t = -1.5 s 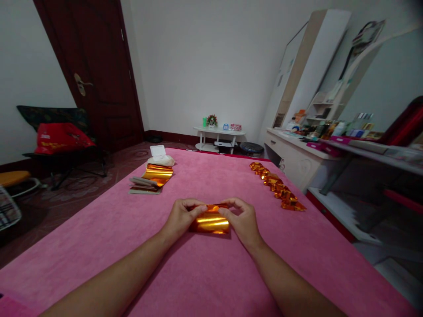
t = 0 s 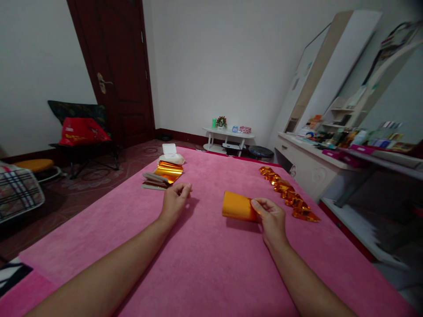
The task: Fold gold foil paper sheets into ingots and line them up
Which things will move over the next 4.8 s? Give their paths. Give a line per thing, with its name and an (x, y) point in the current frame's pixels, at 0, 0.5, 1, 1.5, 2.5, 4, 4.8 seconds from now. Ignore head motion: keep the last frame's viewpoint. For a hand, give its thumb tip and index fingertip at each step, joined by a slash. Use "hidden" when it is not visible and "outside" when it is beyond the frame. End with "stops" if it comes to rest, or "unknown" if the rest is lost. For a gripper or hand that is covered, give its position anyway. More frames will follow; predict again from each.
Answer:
gold foil paper sheet: (241, 208) (225, 220) (223, 222) (221, 230) (221, 229) (223, 222) (223, 222)
left hand: (196, 187)/(196, 197) (222, 209)/(220, 214) (219, 206)/(218, 215) (221, 211)/(217, 223) (221, 210)/(218, 220) (213, 210)/(215, 193) (211, 207)/(209, 198)
right hand: (250, 202)/(250, 202) (236, 207)/(238, 208) (234, 208)/(236, 211) (226, 212)/(224, 218) (225, 219)/(226, 222) (230, 213)/(231, 219) (232, 215)/(233, 220)

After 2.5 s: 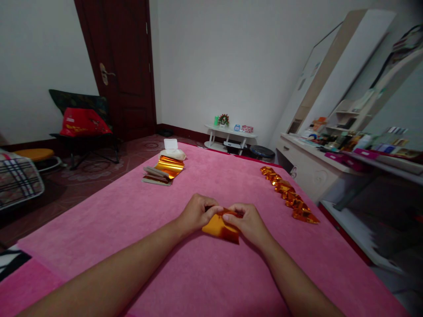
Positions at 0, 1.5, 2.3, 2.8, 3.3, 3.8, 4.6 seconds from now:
gold foil paper sheet: (221, 226) (223, 219) (223, 220) (225, 218) (218, 213) (224, 217) (226, 215)
left hand: (221, 207)/(218, 218) (213, 207)/(216, 190) (211, 204)/(210, 195) (222, 208)/(221, 213) (211, 198)/(211, 203) (225, 205)/(220, 198) (202, 184)/(195, 195)
right hand: (225, 216)/(226, 219) (231, 211)/(231, 217) (233, 213)/(233, 218) (231, 212)/(233, 218) (242, 206)/(244, 217) (228, 211)/(230, 218) (233, 211)/(236, 217)

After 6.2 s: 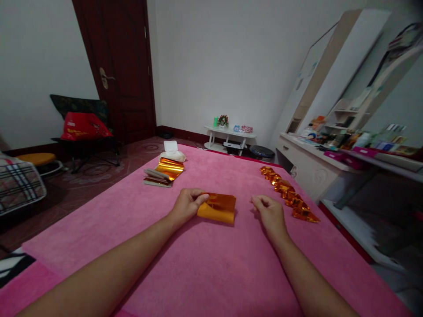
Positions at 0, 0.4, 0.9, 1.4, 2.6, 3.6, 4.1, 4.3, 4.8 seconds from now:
gold foil paper sheet: (217, 208) (221, 211) (221, 202) (224, 206) (233, 216) (228, 210) (227, 204) (223, 201) (214, 205)
left hand: (210, 197)/(210, 205) (216, 202)/(216, 194) (215, 201)/(210, 183) (218, 206)/(213, 185) (231, 227)/(230, 201) (222, 210)/(212, 184) (212, 202)/(212, 204) (207, 198)/(208, 201) (207, 195)/(203, 187)
right hand: (249, 196)/(249, 206) (238, 199)/(234, 201) (240, 200)/(240, 191) (244, 198)/(244, 187) (261, 194)/(247, 191) (258, 196)/(246, 190) (241, 207)/(245, 187) (238, 204)/(235, 198) (225, 217)/(222, 217)

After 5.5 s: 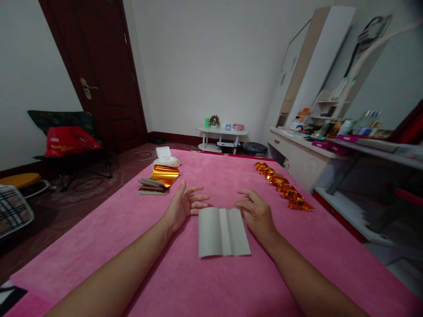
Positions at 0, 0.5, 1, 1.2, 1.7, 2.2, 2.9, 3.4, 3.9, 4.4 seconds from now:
gold foil paper sheet: (223, 232) (223, 247) (233, 234) (232, 234) (232, 233) (227, 209) (227, 210) (223, 213) (222, 222) (221, 221)
left hand: (189, 182)/(205, 188) (215, 235)/(220, 217) (221, 230)/(219, 214) (221, 229)/(218, 212) (222, 218)/(226, 221) (212, 204)/(214, 206) (214, 206)/(219, 203) (218, 201)/(210, 189) (210, 213)/(212, 195) (209, 225)/(219, 225)
right hand: (243, 206)/(233, 207) (235, 210)/(239, 222) (235, 208)/(232, 208) (235, 210)/(231, 207) (237, 209)/(233, 205) (240, 194)/(238, 196) (234, 201)/(230, 202) (231, 201)/(232, 197) (239, 212)/(238, 207) (243, 236)/(228, 220)

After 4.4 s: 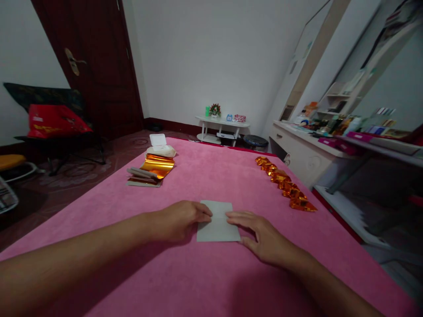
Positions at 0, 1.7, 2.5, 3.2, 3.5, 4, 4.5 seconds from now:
gold foil paper sheet: (218, 221) (218, 216) (219, 197) stops
left hand: (204, 226)/(216, 226) (210, 218)/(203, 212) (211, 200)/(205, 179) (213, 204)/(213, 199) (213, 202)/(212, 202) stops
right hand: (241, 239)/(226, 220) (228, 218)/(233, 213) (233, 204)/(233, 197) (231, 205)/(232, 203) (232, 202)/(234, 204) (232, 202)/(235, 206) (232, 201)/(238, 205)

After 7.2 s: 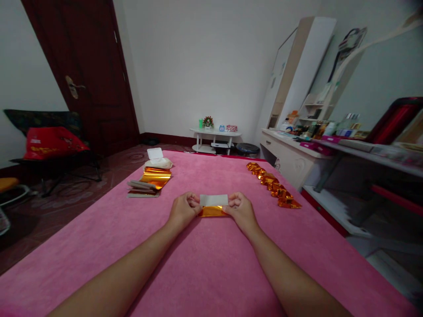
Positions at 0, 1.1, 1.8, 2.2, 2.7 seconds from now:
left hand: (200, 208)/(198, 203) (209, 212)/(213, 212) (211, 218)/(215, 214) stops
right hand: (223, 207)/(230, 200) (226, 210)/(224, 209) (226, 209)/(224, 209) (181, 229)/(199, 196) (201, 236)/(222, 207)

